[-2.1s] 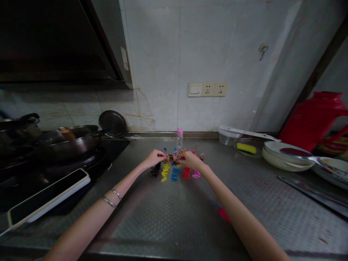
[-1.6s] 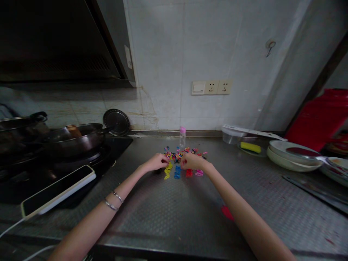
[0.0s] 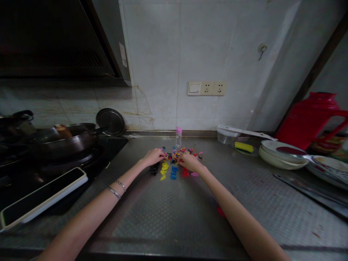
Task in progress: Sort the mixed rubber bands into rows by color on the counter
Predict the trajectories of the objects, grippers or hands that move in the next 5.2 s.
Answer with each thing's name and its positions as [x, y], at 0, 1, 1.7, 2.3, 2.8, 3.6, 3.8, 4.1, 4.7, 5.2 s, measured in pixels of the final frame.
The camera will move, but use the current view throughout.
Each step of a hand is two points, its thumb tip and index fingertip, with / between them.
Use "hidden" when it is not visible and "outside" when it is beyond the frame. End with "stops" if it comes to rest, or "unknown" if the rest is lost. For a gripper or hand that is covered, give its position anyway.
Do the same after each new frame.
left hand: [165, 158]/[166, 159] [165, 164]/[167, 164] [161, 158]/[164, 159] [162, 160]/[163, 159] [165, 161]/[166, 161] [167, 165]/[169, 166] [166, 160]/[167, 161] [164, 160]/[165, 160] stops
right hand: [180, 162]/[179, 163] [180, 162]/[179, 163] [180, 163]/[178, 164] [170, 165]/[165, 163] [175, 158]/[171, 157] [180, 158]/[180, 159] stops

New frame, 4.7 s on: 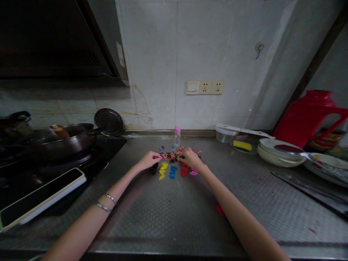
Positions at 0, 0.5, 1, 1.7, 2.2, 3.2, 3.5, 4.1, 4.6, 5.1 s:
yellow rubber band: hidden hidden [179, 156] [174, 154] [162, 168] [162, 170] hidden hidden hidden hidden
left hand: [162, 159]/[164, 159] [161, 159]/[162, 160] [161, 159]/[162, 160] [159, 157]/[160, 160] [155, 157]/[157, 158] stops
right hand: [180, 160]/[179, 158] [180, 158]/[179, 159] [181, 159]/[179, 157] [177, 156]/[176, 156] [163, 172]/[162, 171] [163, 173]/[161, 168] [176, 154]/[174, 154] [189, 159]/[186, 159] [189, 159]/[188, 160] [190, 156]/[189, 158]

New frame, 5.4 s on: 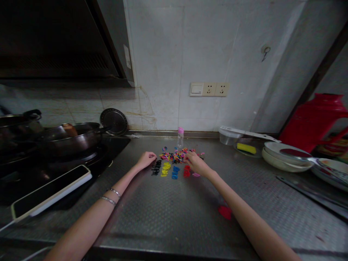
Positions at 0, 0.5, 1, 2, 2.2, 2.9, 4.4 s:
blue rubber band: [185, 158] [178, 167] hidden hidden hidden hidden hidden
blue rubber band: hidden hidden hidden hidden [168, 151] [177, 168] hidden
left hand: [156, 157]/[157, 159] [156, 155]/[158, 156] [160, 151]/[161, 151] [161, 147]/[161, 147] [169, 152]/[169, 152] [176, 169]/[178, 170] [154, 148]/[156, 154]
right hand: [186, 160]/[185, 162] [181, 169]/[178, 170] [190, 158]/[186, 158] [196, 157]/[192, 157] [198, 157]/[194, 157] [197, 161]/[197, 162] [174, 155]/[171, 155]

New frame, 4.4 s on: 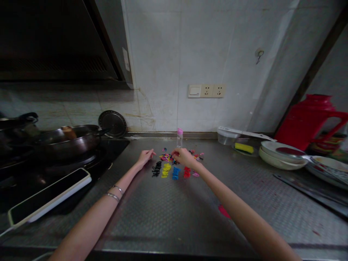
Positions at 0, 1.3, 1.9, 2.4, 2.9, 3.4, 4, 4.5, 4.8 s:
red rubber band: hidden hidden [161, 156] [166, 154] [188, 169] hidden hidden hidden hidden
yellow rubber band: hidden hidden hidden hidden hidden hidden [196, 159] [189, 155] [164, 164]
left hand: [154, 150]/[156, 155] [157, 157]/[158, 156] [161, 157]/[162, 157] [165, 154]/[166, 155] [186, 170]/[188, 171] [170, 158]/[171, 160] [154, 152]/[154, 152] [153, 153]/[154, 154] [154, 154]/[155, 155]
right hand: [175, 156]/[171, 156] [201, 159]/[198, 159] [202, 161]/[197, 160] [201, 161]/[197, 160] [201, 161]/[197, 160] [198, 161]/[196, 160] [196, 160]/[196, 160] [189, 157]/[187, 157] [166, 167]/[164, 167]

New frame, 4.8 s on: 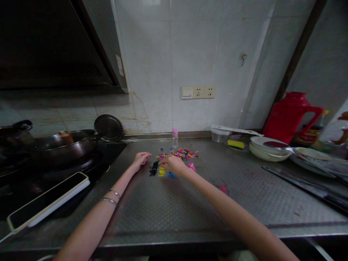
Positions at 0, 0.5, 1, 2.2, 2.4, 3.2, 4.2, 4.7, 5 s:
pink rubber band: hidden hidden hidden [164, 157] [164, 157] [189, 161] hidden hidden hidden
left hand: [150, 155]/[151, 155] [151, 155]/[152, 156] [151, 155]/[152, 156] [163, 159]/[164, 161] [163, 159]/[164, 161] [188, 161]/[189, 162] [148, 151]/[151, 149] stops
right hand: [162, 166]/[160, 166] [159, 170]/[158, 169] [194, 154]/[194, 157] [196, 157]/[195, 160] [195, 157]/[195, 160] [198, 156]/[195, 156] [195, 156]/[193, 155] [195, 155]/[194, 156] [194, 153]/[193, 154]

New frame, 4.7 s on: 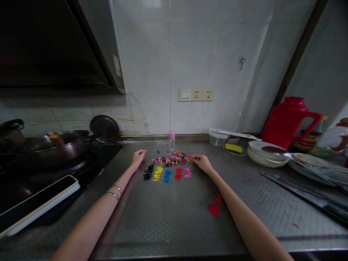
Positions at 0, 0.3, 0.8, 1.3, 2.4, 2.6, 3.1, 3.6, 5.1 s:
blue rubber band: hidden hidden [184, 152] [174, 159] [168, 164] [168, 165] [168, 171] [168, 170] hidden
left hand: [145, 152]/[147, 151] [146, 152]/[148, 152] [151, 150]/[151, 151] [174, 163]/[175, 161] [170, 166]/[170, 167] [168, 169]/[168, 169] [167, 172]/[169, 172] [167, 171]/[168, 172] [148, 158]/[147, 160]
right hand: [192, 159]/[191, 160] [191, 157]/[189, 158] [184, 154]/[182, 153] [177, 162]/[174, 161] [188, 162]/[187, 163] [189, 163]/[187, 164] [189, 165]/[188, 166] [190, 164]/[189, 165] [191, 160]/[190, 162]

